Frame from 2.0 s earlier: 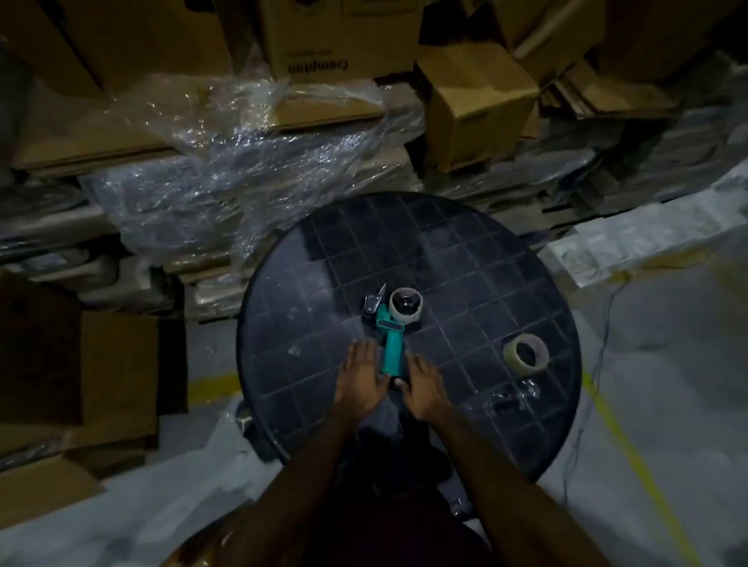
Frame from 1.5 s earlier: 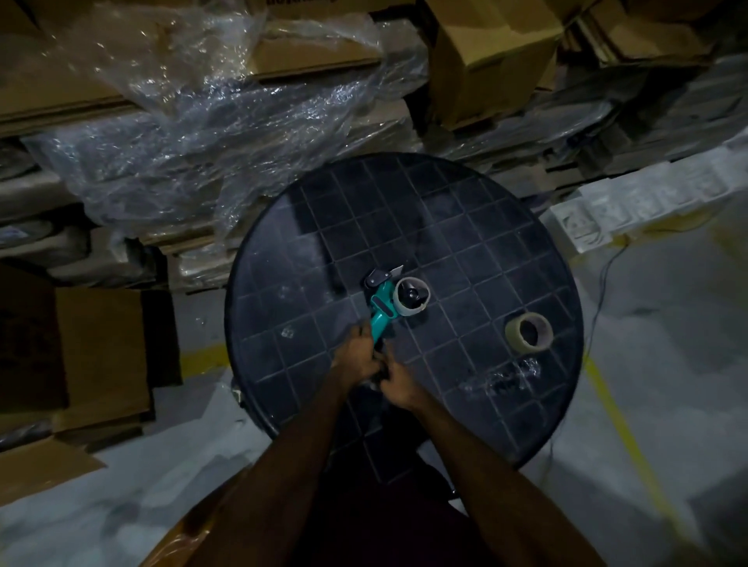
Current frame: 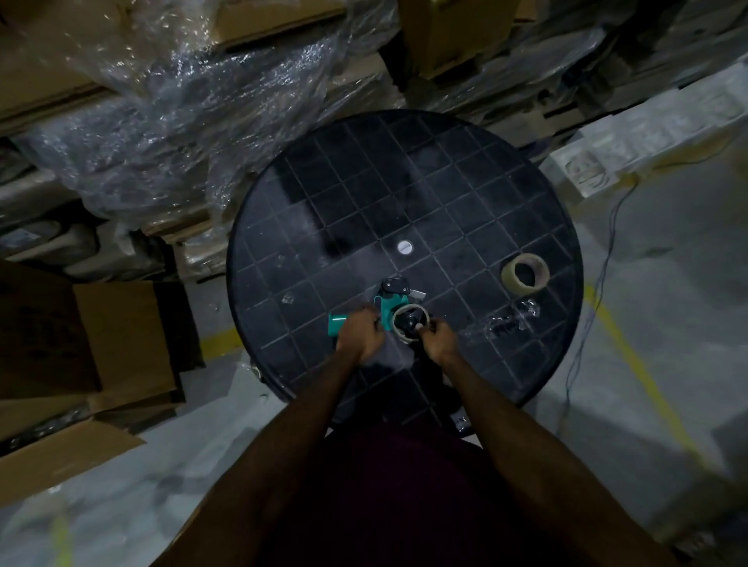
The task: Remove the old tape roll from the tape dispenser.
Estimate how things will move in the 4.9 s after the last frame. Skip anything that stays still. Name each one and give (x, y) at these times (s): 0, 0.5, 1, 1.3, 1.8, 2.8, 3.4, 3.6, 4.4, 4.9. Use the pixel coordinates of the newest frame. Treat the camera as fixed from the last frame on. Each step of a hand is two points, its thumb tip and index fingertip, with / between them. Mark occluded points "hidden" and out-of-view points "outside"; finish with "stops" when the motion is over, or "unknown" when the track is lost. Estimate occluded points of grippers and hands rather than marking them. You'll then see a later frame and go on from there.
nearly empty tape roll: (410, 323) (413, 321) (412, 321) (412, 319) (414, 319) (356, 303) (271, 292) (263, 296) stops
left hand: (379, 329)/(375, 323) (409, 314)/(403, 328) (415, 313)/(394, 318) (413, 312)/(393, 315) (409, 320)/(404, 320) (341, 313)/(345, 304) (261, 301)/(257, 295) (252, 304)/(252, 301) (343, 302)/(339, 292) (461, 306)/(462, 297)
right hand: (418, 328)/(422, 329) (416, 319)/(422, 322) (412, 320)/(423, 324) (412, 322)/(425, 321) (415, 323)/(423, 319) (368, 308)/(367, 290) (277, 303)/(275, 292) (266, 305)/(263, 296) (357, 300)/(353, 280) (481, 309)/(481, 293)

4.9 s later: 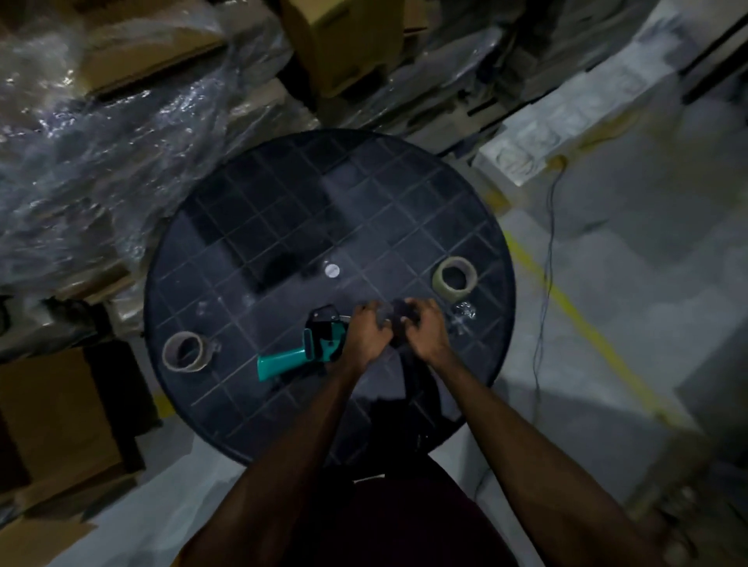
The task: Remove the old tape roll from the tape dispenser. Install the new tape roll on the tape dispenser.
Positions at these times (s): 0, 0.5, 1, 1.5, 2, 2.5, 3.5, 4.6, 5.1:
full yellowish tape roll: (455, 278) (454, 277) (417, 296) (371, 325) (341, 338) (343, 338) (341, 346) (347, 348) (347, 349)
left hand: (384, 327)/(385, 317) (400, 328)/(401, 325) (413, 293)/(410, 310) (366, 323)/(355, 328) (326, 346)/(325, 343) (323, 350)/(323, 340) (321, 345)/(318, 351) (328, 356)/(323, 354) (329, 354)/(324, 353)
right hand: (407, 325)/(407, 308) (433, 313)/(444, 301) (408, 321)/(403, 316) (387, 337)/(382, 334) (351, 346)/(357, 349) (357, 337)/(362, 339) (348, 340)/(352, 336) (356, 354)/(362, 350) (356, 353)/(362, 352)

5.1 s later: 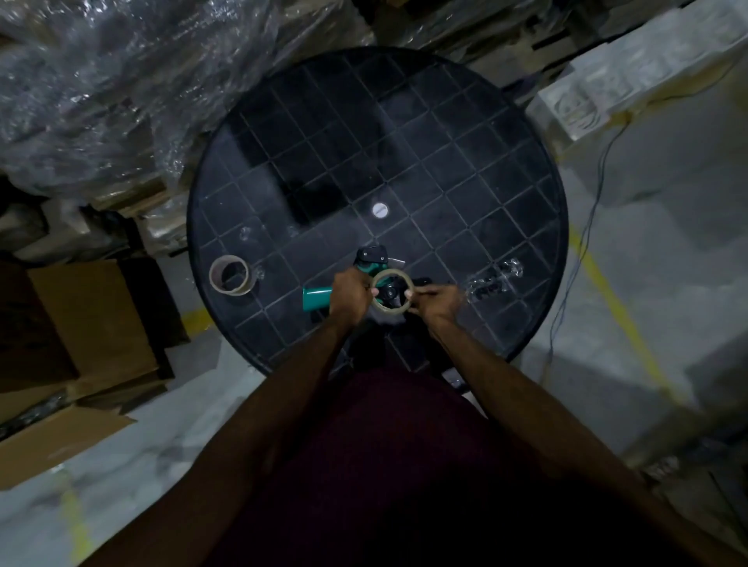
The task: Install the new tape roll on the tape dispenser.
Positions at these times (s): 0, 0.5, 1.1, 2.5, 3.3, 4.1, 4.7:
teal tape dispenser: (366, 274) (366, 274) (366, 274) (363, 293) (356, 254) (402, 256) (376, 268)
full yellowish tape roll: (392, 291) (391, 291) (392, 291) (393, 292) (377, 234) (420, 238) (381, 236)
left hand: (378, 294)/(372, 292) (378, 291)/(373, 284) (374, 279)/(374, 285) (374, 313)/(364, 310) (363, 269)/(370, 280) (369, 276)/(387, 278) (374, 252)/(357, 226)
right hand: (403, 297)/(410, 296) (401, 300)/(410, 296) (405, 301)/(412, 297) (401, 297)/(410, 294) (362, 262)/(364, 242) (403, 267)/(417, 227) (382, 291)/(378, 239)

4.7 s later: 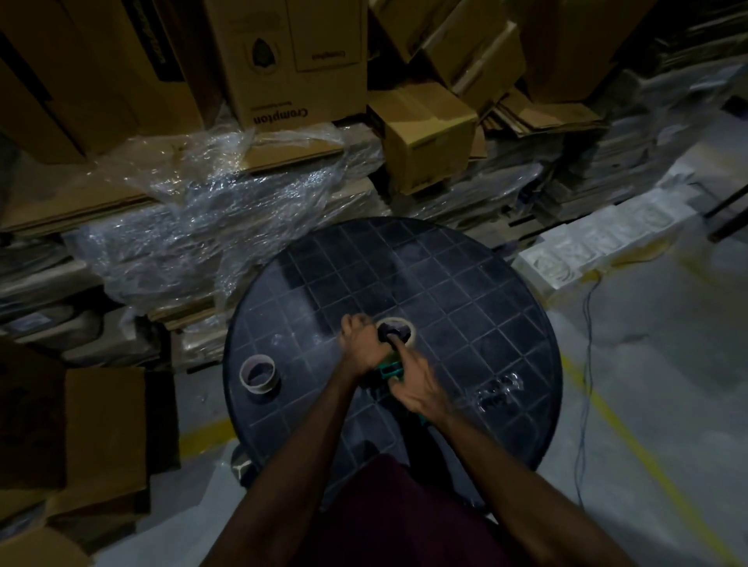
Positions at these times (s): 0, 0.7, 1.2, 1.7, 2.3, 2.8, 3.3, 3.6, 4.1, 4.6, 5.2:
teal tape dispenser: (389, 365) (390, 369) (390, 374) (389, 374) (385, 378) (382, 385) (383, 390) (386, 392) (393, 387) (392, 378) (398, 371)
full yellowish tape roll: (395, 333) (393, 337) (392, 341) (389, 341) (382, 344) (376, 355) (376, 363) (380, 368) (390, 364) (388, 354) (398, 350)
left hand: (390, 343)/(375, 327) (381, 360)/(372, 348) (382, 360)/(374, 359) (377, 360)/(371, 363) (367, 368)/(365, 372) (362, 379)/(354, 382) (378, 383)/(355, 383) (376, 389)/(359, 385) (373, 385)/(368, 381) (377, 376)/(367, 374) (372, 371)/(369, 378)
right hand: (395, 380)/(393, 336) (395, 382)/(393, 340) (396, 386)/(390, 344) (397, 388)/(385, 346) (393, 392)/(379, 350) (380, 408)/(393, 342) (375, 401)/(401, 392) (390, 396)/(403, 392) (393, 394)/(409, 386) (394, 386)/(410, 379) (395, 378)/(417, 376)

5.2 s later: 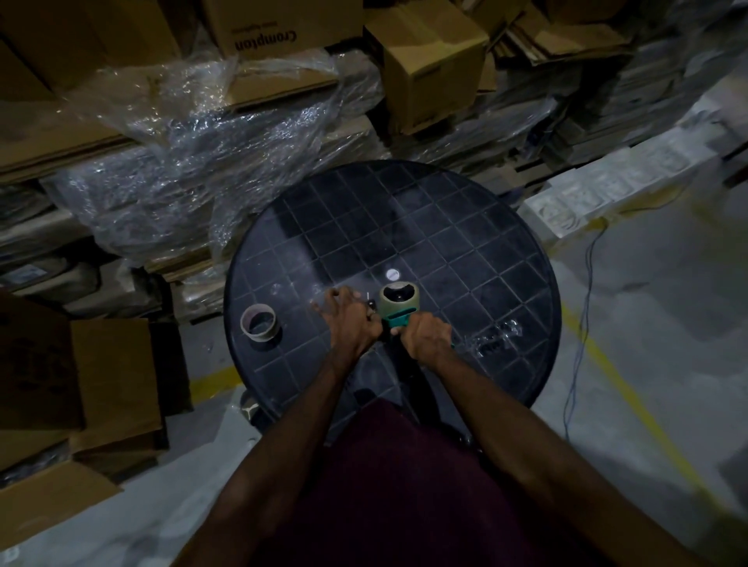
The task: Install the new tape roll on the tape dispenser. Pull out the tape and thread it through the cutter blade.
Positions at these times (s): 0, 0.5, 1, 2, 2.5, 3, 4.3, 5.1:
teal tape dispenser: (399, 319) (406, 325) (404, 336) (388, 340) (397, 321) (395, 296) (415, 295) (433, 311)
full yellowish tape roll: (399, 298) (413, 307) (413, 322) hidden hidden hidden (405, 258) (430, 274)
left hand: (373, 319)/(369, 325) (370, 320)/(360, 319) (379, 315)/(374, 320) (352, 311)/(351, 318) (352, 321)/(348, 335) (399, 301)/(410, 320) (403, 318)/(405, 316) (418, 334)/(414, 333)
right hand: (395, 326)/(418, 323) (401, 327)/(423, 333) (398, 332)/(409, 341) (385, 340)/(397, 363) (394, 343)/(395, 343) (393, 316)/(401, 330) (449, 305)/(420, 325) (440, 334)/(438, 335)

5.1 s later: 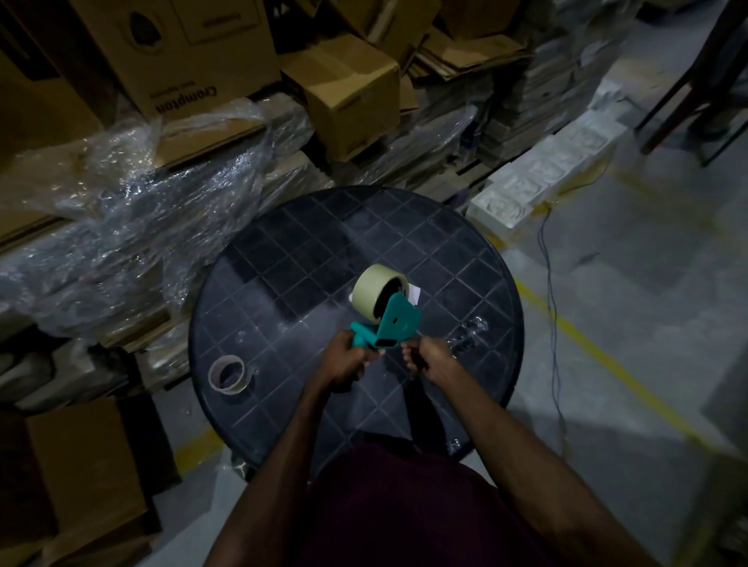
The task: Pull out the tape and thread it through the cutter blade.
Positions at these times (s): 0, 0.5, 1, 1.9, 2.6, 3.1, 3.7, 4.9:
teal tape dispenser: (390, 327) (415, 334) (445, 322) (449, 329) (453, 326) (415, 346) (417, 347) (387, 310)
full yellowish tape roll: (380, 292) (410, 304) (445, 296) (465, 310) (473, 308) (432, 322) (438, 327) (371, 290)
left hand: (380, 353)/(377, 352) (397, 355)/(397, 356) (430, 343)/(427, 337) (444, 335)/(430, 338) (448, 331)/(432, 325) (401, 356)/(394, 354) (406, 358)/(398, 346) (384, 327)/(381, 335)
right hand: (406, 347)/(403, 349) (458, 325)/(460, 330) (491, 302)/(494, 312) (515, 305)/(516, 305) (482, 343)/(478, 325) (478, 344)/(477, 315) (455, 371)/(458, 363) (448, 358)/(449, 339)

